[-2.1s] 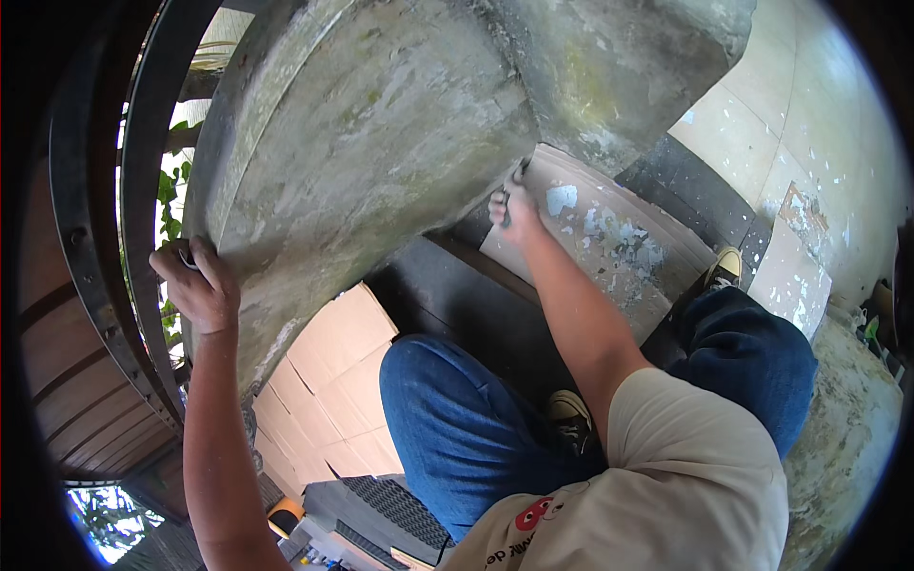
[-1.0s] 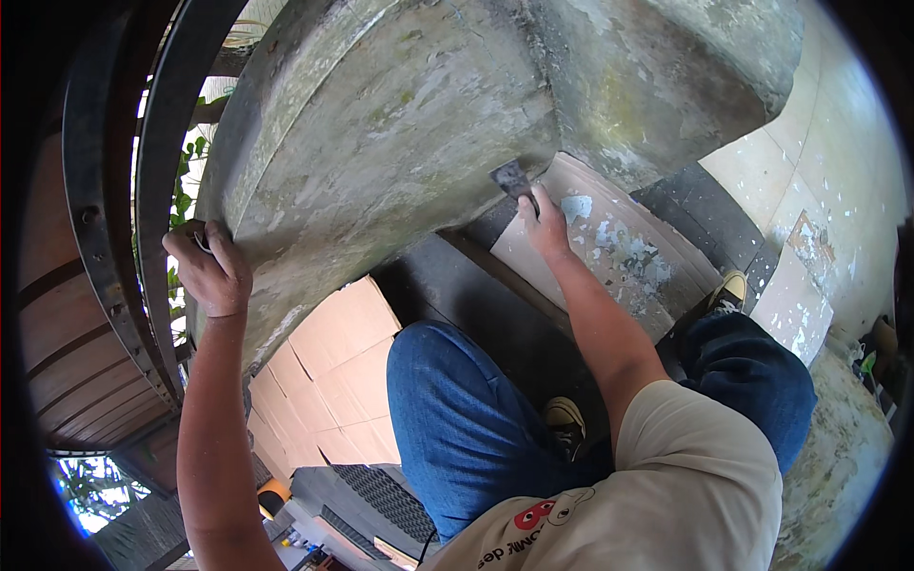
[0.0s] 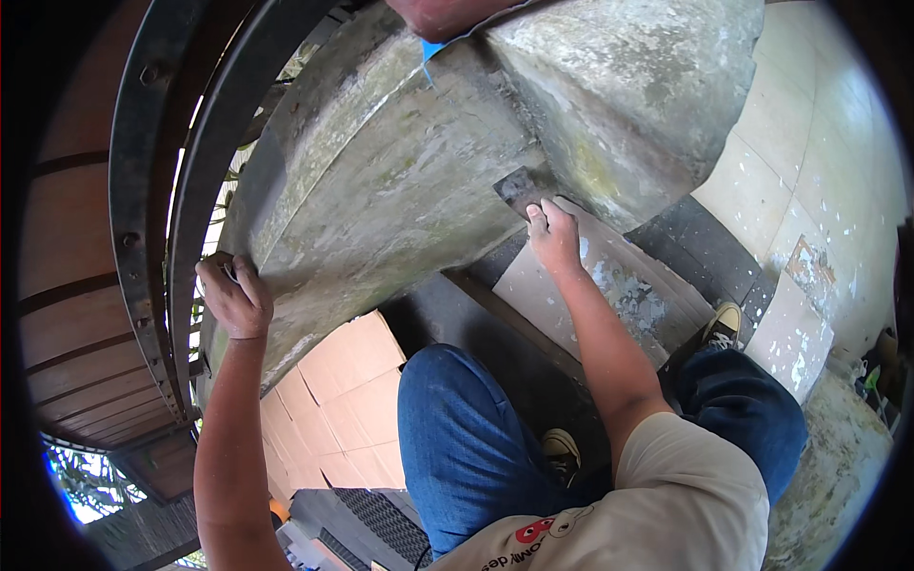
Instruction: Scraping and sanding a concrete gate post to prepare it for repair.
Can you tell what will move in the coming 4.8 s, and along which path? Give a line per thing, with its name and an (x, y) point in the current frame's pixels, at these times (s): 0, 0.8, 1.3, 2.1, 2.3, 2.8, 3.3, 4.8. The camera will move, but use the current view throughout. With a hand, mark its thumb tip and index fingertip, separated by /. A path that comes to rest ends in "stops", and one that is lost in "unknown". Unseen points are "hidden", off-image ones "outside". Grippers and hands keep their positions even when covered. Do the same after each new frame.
metal scraper with black handle: (528, 201) (474, 175) (480, 167) (525, 214) (455, 180) (438, 125) (441, 146) (481, 229)
small folded sandpaper piece: (228, 271) (238, 267) (245, 259) hidden hidden hidden hidden (291, 261)
left hand: (235, 259)/(226, 260) (245, 256)/(233, 258) (252, 251)/(238, 255) (290, 229)/(277, 224) (291, 225)/(278, 218) (289, 226)/(274, 220) (281, 221)/(267, 218) (292, 246)/(286, 246)
right hand: (529, 205)/(536, 215) (479, 180)/(488, 190) (485, 179)/(501, 196) (572, 269)/(538, 219) (510, 206)/(434, 175) (466, 170)/(443, 125) (453, 161)/(446, 125) (479, 224)/(508, 255)

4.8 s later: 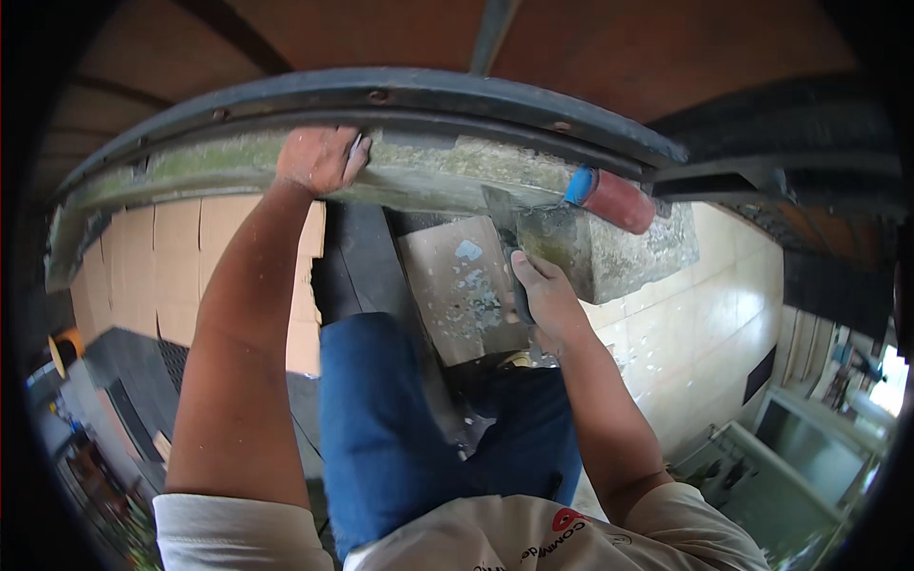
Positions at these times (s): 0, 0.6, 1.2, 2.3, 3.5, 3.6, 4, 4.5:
metal scraper with black handle: (510, 248) (497, 235) (478, 216) (440, 205) (403, 208) (386, 220) (387, 214) (400, 207)
left hand: (366, 140)/(354, 131) (473, 350)/(457, 350) (499, 373)/(486, 363) (500, 366)/(485, 359) (496, 365)/(483, 356) (497, 366)/(484, 357) (499, 371)/(485, 361) (493, 375)/(482, 364)
right hand: (517, 251)/(507, 265) (499, 218)/(492, 234) (484, 209)/(479, 223) (442, 188)/(437, 207) (399, 191)/(393, 215) (389, 197)/(384, 218) (387, 187)/(375, 205) (395, 195)/(389, 206)

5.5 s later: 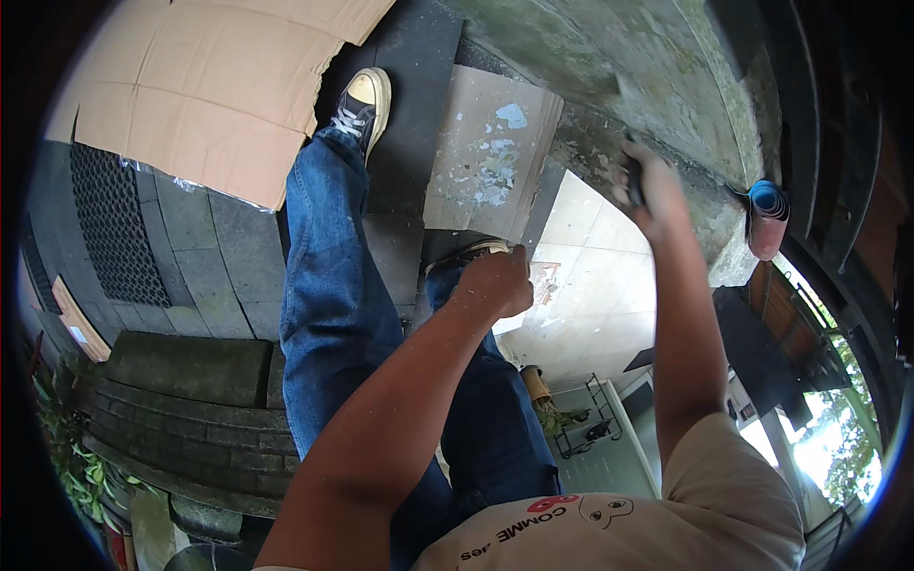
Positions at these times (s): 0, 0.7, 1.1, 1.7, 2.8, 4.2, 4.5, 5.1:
metal scraper with black handle: (631, 160) (668, 136) (658, 149) (571, 147) (601, 156) (489, 358) (475, 359) (467, 349)
left hand: (521, 281)/(510, 259) (525, 279)/(514, 261) (527, 278)/(519, 259) (525, 284)/(514, 264) (516, 315)/(495, 289) (494, 338)/(465, 328) (492, 343)/(462, 331) unknown
right hand: (624, 137)/(623, 148) (667, 123)/(660, 141) (659, 139)/(653, 158) (569, 138)/(568, 160) (604, 150)/(601, 157) (480, 366)/(491, 352) (470, 368)/(481, 354) (463, 369)/(475, 356)

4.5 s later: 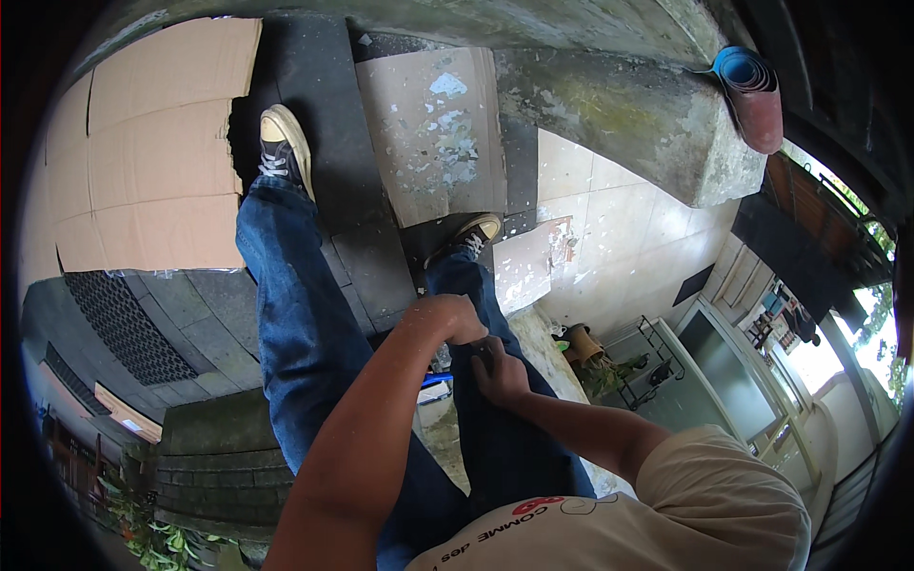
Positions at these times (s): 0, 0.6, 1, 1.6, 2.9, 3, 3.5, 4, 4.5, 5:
metal scraper with black handle: (481, 350) (472, 341) (474, 341) (554, 290) (531, 307) (539, 313) (683, 199) (697, 143) (662, 141) (658, 136)
small folded sandpaper piece: hidden hidden (468, 314) hidden (460, 12) outside outside outside outside outside
right hand: (478, 361)/(487, 342) (473, 363)/(482, 346) (473, 362)/(482, 345) (567, 330)/(573, 303) (530, 342)/(536, 331) (527, 345)/(529, 336) (683, 201)/(653, 202) (699, 126)/(690, 134) (659, 121)/(644, 122) (662, 130)/(647, 137)

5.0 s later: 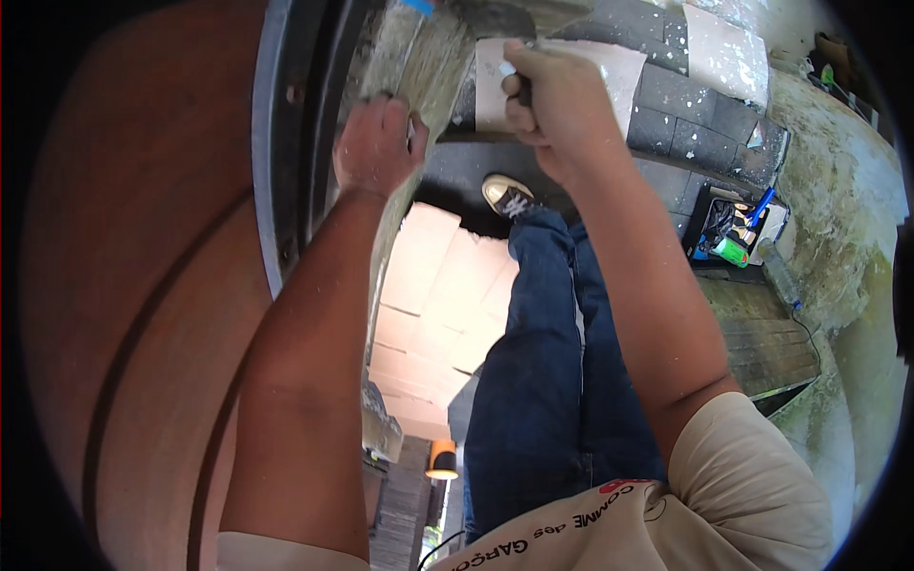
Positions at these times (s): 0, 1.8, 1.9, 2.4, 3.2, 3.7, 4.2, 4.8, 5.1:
metal scraper with black handle: (514, 50) (522, 45) (519, 41) (517, 35) outside (563, 19) (526, 41) (492, 10) (502, 6)
left hand: (415, 109)/(402, 106) (417, 108)/(402, 112) (420, 107)/(405, 105) (415, 100)/(403, 96) (422, 86)/(420, 74) (417, 94)/(416, 81) (414, 87)/(414, 79) (415, 89)/(419, 76) (417, 87)/(415, 72)
right hand: (508, 44)/(514, 66) (525, 57)/(511, 70) (520, 51)/(509, 66) (527, 27)/(522, 36) (575, 24)/(580, 27) (580, 38)/(583, 30) (507, 52)/(506, 60) (489, 14)/(485, 16) (496, 11)/(495, 15)

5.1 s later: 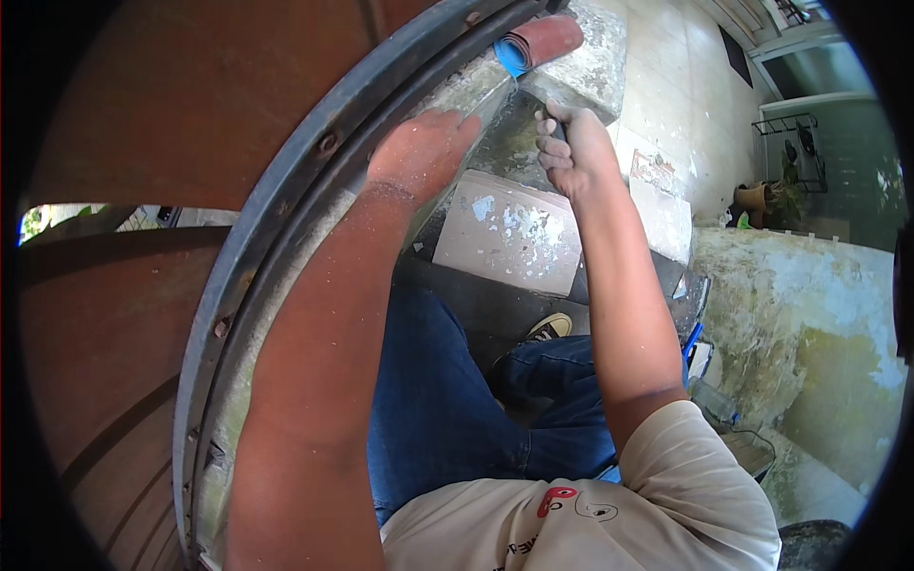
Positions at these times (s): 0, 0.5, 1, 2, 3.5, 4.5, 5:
metal scraper with black handle: (550, 107) (526, 131) (554, 152) (559, 130) (572, 207) (547, 211) (559, 210)
right hand: (543, 111)/(543, 112) (528, 122)/(526, 126) (558, 148)/(550, 161) (594, 138)/(596, 138) (570, 198)/(579, 223) (547, 229)/(566, 243) (547, 217)/(554, 230)

